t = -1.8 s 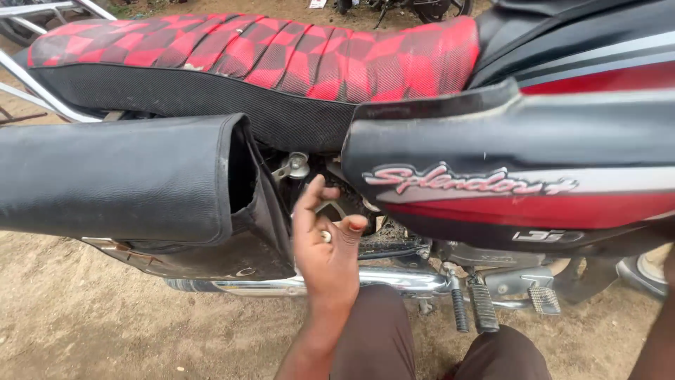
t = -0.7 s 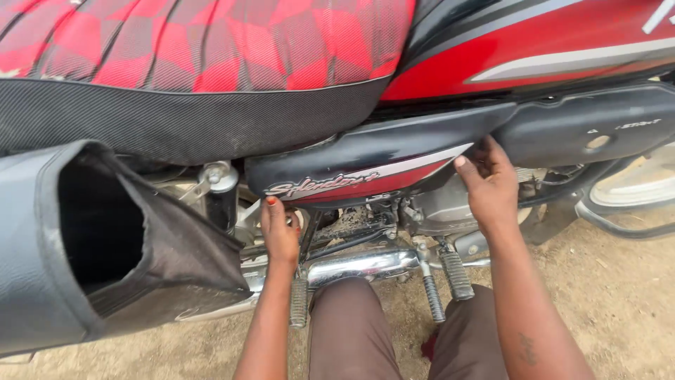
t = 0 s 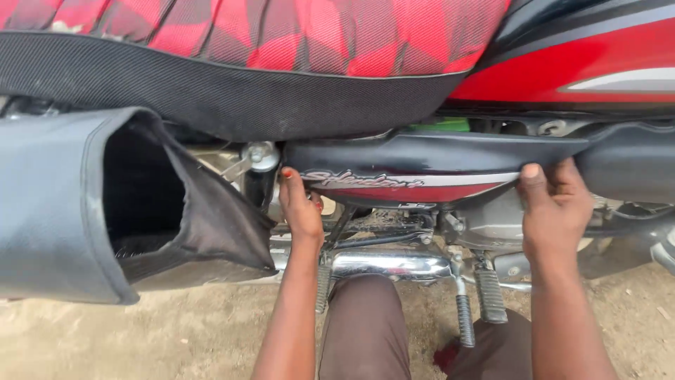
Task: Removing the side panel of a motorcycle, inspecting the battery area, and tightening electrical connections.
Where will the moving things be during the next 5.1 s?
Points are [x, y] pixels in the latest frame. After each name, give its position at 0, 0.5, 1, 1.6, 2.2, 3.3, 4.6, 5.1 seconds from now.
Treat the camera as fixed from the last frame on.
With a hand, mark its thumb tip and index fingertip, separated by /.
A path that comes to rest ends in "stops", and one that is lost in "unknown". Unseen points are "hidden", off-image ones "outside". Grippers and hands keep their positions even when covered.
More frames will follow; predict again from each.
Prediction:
black and red Splendor+ side panel: [422, 171] [412, 171] [396, 241] [425, 172] [426, 175] [418, 161] [417, 173] [415, 175]
left hand: [280, 173]/[299, 174] [293, 173]/[309, 166] [261, 189]/[282, 185] [274, 172]/[293, 168] [270, 170]/[290, 171] [281, 167]/[272, 147] [273, 163]/[289, 160] [272, 172]/[287, 165]
right hand: [524, 166]/[536, 142] [536, 164]/[541, 156] [486, 286]/[483, 276] [539, 192]/[546, 176] [531, 168]/[537, 140] [531, 150]/[520, 167] [528, 150]/[523, 160] [528, 155]/[517, 157]

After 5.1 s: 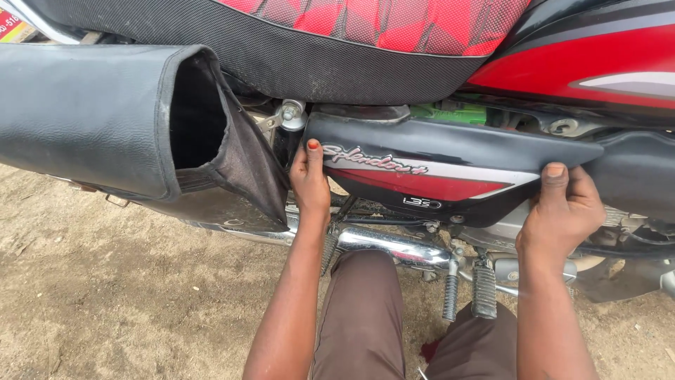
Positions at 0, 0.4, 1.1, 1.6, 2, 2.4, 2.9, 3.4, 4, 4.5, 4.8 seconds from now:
black and red Splendor+ side panel: [443, 166] [445, 153] [444, 152] [435, 150] [429, 191] [484, 200] [432, 165] [446, 159] [444, 145] [447, 136] [447, 136]
kick-start lever with ribbed rubber grip: [449, 296] [449, 296] [449, 296] [449, 296] [449, 296] [449, 296] [449, 296] [449, 296] [449, 296] [476, 289] [567, 213]
left hand: [315, 144]/[327, 141] [316, 134]/[329, 139] [334, 135]/[338, 133] [334, 137]/[334, 135] unknown
right hand: [555, 162]/[545, 165] [560, 146]/[547, 154] [578, 160]/[565, 163] [554, 165]/[542, 177] [567, 196]/[570, 195] [585, 195]/[579, 192] [558, 187]/[545, 188] [570, 171]/[568, 182] [533, 136]/[535, 157] [457, 302]/[480, 266] [583, 238]/[608, 229]

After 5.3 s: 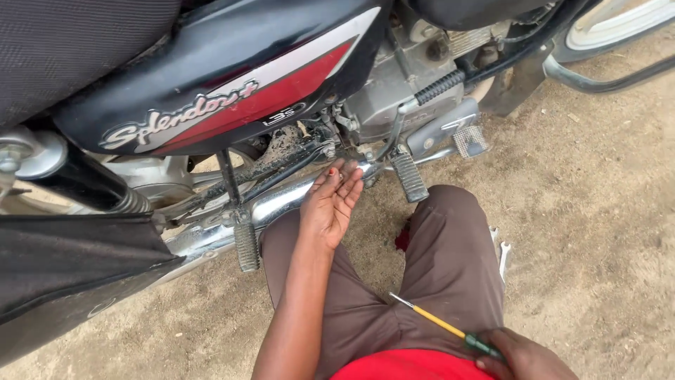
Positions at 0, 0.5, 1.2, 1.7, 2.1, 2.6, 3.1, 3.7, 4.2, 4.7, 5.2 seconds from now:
green-handled screwdriver with yellow shaft: [454, 330] [478, 168] [398, 220] [403, 227] [389, 201] [378, 164] [361, 154] [360, 165] [370, 163] stops
small metal screw: [340, 175] [343, 175] [348, 175] [354, 174] [341, 125] [328, 81] hidden hidden hidden [341, 91] [340, 84]
left hand: [335, 175]/[342, 166] [338, 172]/[341, 163] [339, 167]/[348, 157] [345, 164]/[354, 151] [336, 132]/[351, 130] [323, 93]/[338, 88] [363, 138]/[379, 128] [362, 142]/[372, 142] [376, 153]/[392, 149] [374, 155]/[395, 144] [370, 151]/[393, 143]
right hand: [473, 355]/[474, 329] [488, 200]/[480, 196] [423, 253]/[427, 228] [435, 253]/[419, 242] [405, 239]/[410, 212] [389, 196]/[397, 165] [398, 188]/[396, 173] [373, 224]/[397, 195] [398, 233]/[428, 203] [431, 216]/[416, 218] [424, 230]/[433, 215]

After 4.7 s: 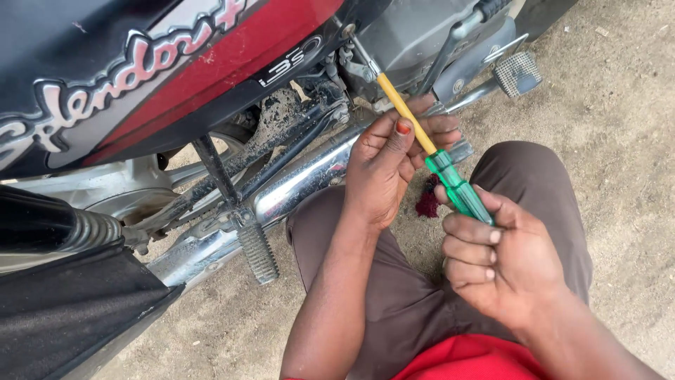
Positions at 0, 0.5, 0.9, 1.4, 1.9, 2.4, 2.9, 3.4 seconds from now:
green-handled screwdriver with yellow shaft: [422, 137] [423, 135] [419, 129] [419, 134] [415, 135] [403, 130] [396, 141] [388, 147]
small metal screw: [349, 31] [344, 21] [342, 12] [341, 18] [335, 23] [337, 20] [333, 35] [328, 35]
left hand: [406, 120]/[431, 100] [401, 114]/[428, 98] [403, 111]/[428, 97] [397, 114]/[422, 100] [392, 114]/[414, 100] [406, 129]/[502, 88] [396, 138]/[483, 97] [415, 131]/[437, 120]
right hand: [495, 193]/[469, 196] [481, 209]/[482, 185] [458, 218]/[476, 175] [494, 190]/[443, 193] [448, 211]/[454, 172] [430, 189]/[443, 157] [420, 197]/[426, 155] [433, 194]/[430, 144]

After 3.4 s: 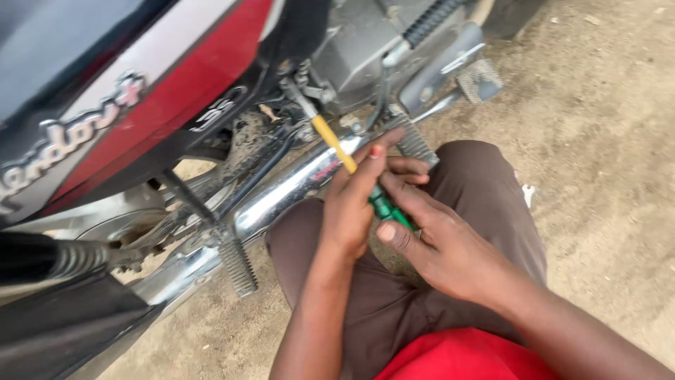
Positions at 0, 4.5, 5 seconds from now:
green-handled screwdriver with yellow shaft: [353, 169] outside outside

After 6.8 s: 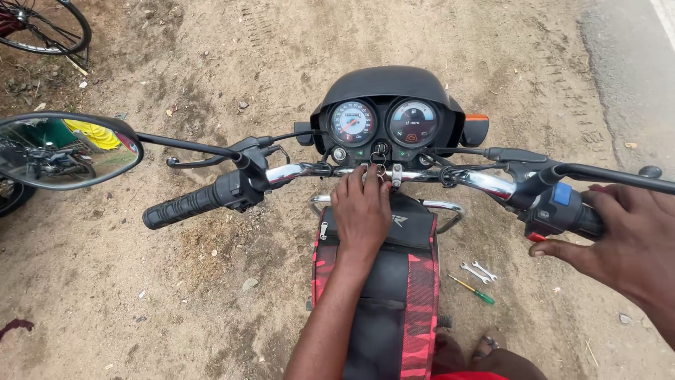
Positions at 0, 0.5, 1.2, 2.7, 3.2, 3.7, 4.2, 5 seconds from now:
motorcycle handlebar with gauges and mirrors: [382, 174] [382, 174] [382, 174] [364, 169] [366, 170] [355, 165] [357, 171] [361, 164]
left hand: [389, 187]/[371, 165] [370, 208]/[358, 192] [160, 174]/[147, 163] unknown
right hand: [552, 251]/[601, 207] [535, 254]/[582, 226] [585, 242]/[605, 232] [567, 224]/[585, 211] [557, 244]/[569, 227] [550, 246]/[572, 221] [566, 250]/[580, 226] [567, 238]/[581, 198]

